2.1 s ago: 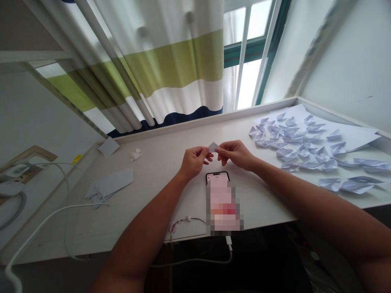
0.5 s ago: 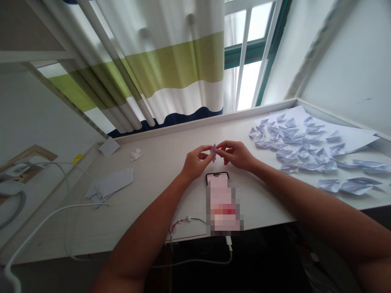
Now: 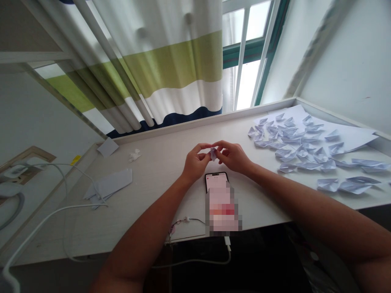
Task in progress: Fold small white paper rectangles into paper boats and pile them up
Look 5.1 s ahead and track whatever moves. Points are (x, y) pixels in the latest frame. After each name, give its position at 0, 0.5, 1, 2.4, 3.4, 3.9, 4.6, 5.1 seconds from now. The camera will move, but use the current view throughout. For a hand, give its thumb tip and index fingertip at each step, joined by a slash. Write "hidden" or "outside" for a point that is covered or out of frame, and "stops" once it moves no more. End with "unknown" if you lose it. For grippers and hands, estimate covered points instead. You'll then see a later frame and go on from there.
left hand: (214, 152)/(212, 147) (212, 154)/(211, 151) (209, 150)/(209, 148) (216, 157)/(214, 153) (217, 159)/(217, 158) (213, 154)/(213, 159) (215, 152)/(213, 156) (213, 152)/(210, 149)
right hand: (211, 152)/(211, 151) (212, 154)/(211, 149) (213, 151)/(209, 152) (214, 148)/(217, 154) (213, 149)/(218, 156) (213, 149)/(217, 155) (211, 150)/(215, 155) (213, 157)/(208, 154)

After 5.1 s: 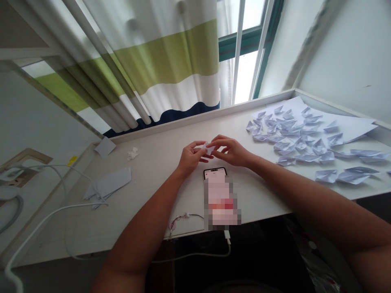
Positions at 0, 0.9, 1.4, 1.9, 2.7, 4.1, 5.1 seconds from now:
left hand: (211, 148)/(207, 145) (211, 146)/(208, 149) (213, 147)/(207, 144) (211, 145)/(205, 148) (213, 147)/(209, 148) (218, 154)/(216, 155) (214, 147)/(211, 147)
right hand: (211, 153)/(206, 150) (210, 145)/(213, 147) (210, 147)/(213, 146) (211, 144)/(215, 145) (208, 149)/(211, 151) (208, 149)/(212, 149) (210, 149)/(211, 142)

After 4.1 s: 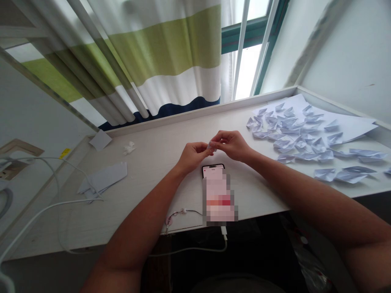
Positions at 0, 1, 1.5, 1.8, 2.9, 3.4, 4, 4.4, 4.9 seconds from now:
left hand: (217, 150)/(215, 151) (213, 143)/(210, 143) (213, 142)/(210, 143) (210, 143)/(209, 141) (210, 141)/(210, 146) (212, 146)/(209, 149) (210, 143)/(210, 147) (210, 149)/(210, 145) (214, 150)/(211, 153)

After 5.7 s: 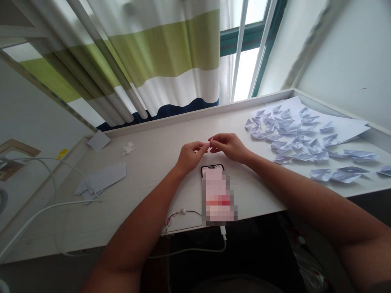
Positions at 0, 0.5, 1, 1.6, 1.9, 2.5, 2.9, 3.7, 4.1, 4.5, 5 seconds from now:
left hand: (211, 145)/(210, 147) (212, 148)/(210, 143) (207, 148)/(210, 140) (211, 144)/(210, 140) (212, 142)/(208, 140) (210, 141)/(210, 139) (214, 147)/(207, 139) (211, 141)/(207, 143) (210, 143)/(208, 139) (210, 145)/(203, 145) (213, 144)/(203, 142)
right hand: (207, 143)/(207, 143) (207, 145)/(205, 144) (205, 147)/(205, 146) (209, 145)/(208, 149) (210, 143)/(207, 145) (210, 142)/(208, 144) (205, 146)/(208, 145) (208, 140)/(211, 144) (211, 135)/(215, 139) (210, 140)/(208, 135) (209, 144)/(217, 140)

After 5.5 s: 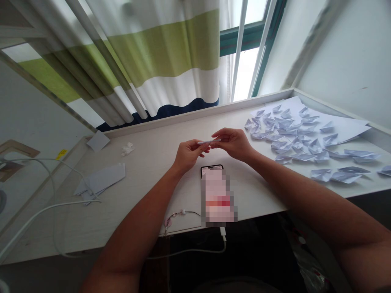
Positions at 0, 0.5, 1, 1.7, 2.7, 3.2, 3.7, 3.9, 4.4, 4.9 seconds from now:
small white folded paper boat: (209, 143) (207, 143) (209, 140) (217, 146) (255, 125) hidden hidden hidden hidden hidden
small white paper rectangle: (107, 177) (107, 177) (107, 177) (107, 177) (107, 177) (107, 177) (85, 186) (96, 180) (143, 158) (195, 132)
left hand: (211, 144)/(209, 146) (212, 144)/(211, 142) (209, 141)/(209, 142) (221, 147)/(219, 148) (237, 131)/(238, 135) (110, 177)/(113, 168) (107, 193)/(105, 180) (107, 191)/(95, 176) (114, 171)/(124, 171) (191, 133)/(190, 133)
right hand: (209, 145)/(212, 140) (211, 140)/(209, 139) (207, 143)/(207, 137) (219, 147)/(214, 138) (259, 131)/(254, 127) (125, 179)/(116, 173) (118, 178)/(123, 181) (121, 164)/(126, 167) (143, 161)/(135, 149) (197, 126)/(196, 134)

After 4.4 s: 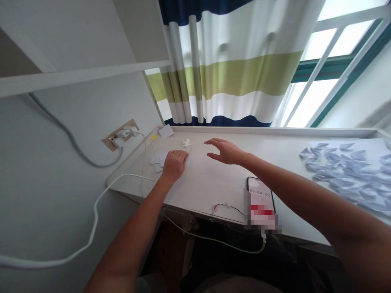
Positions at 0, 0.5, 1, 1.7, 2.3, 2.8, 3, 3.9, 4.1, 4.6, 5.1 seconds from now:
small white paper rectangle: (209, 153) (260, 146) (264, 160) (265, 165) (267, 169) (270, 171) (269, 163) (265, 155) (264, 155) (265, 160) (266, 162)
left hand: (185, 156)/(188, 158) (251, 145)/(247, 144) (250, 156)/(252, 157) (260, 160)/(253, 160) (262, 167)/(251, 167) (265, 168)/(257, 169) (265, 164)/(258, 165) (261, 156)/(254, 156) (260, 155)/(253, 152) (255, 156)/(255, 158) (258, 164)/(256, 159)
right hand: (207, 155)/(202, 145) (257, 141)/(252, 146) (265, 155)/(261, 155) (257, 162)/(256, 164) (256, 161)/(255, 165) (257, 161)/(257, 164) (261, 153)/(260, 156) (261, 155)/(260, 160) (263, 156)/(261, 153) (264, 158)/(262, 160) (260, 159)/(255, 163)

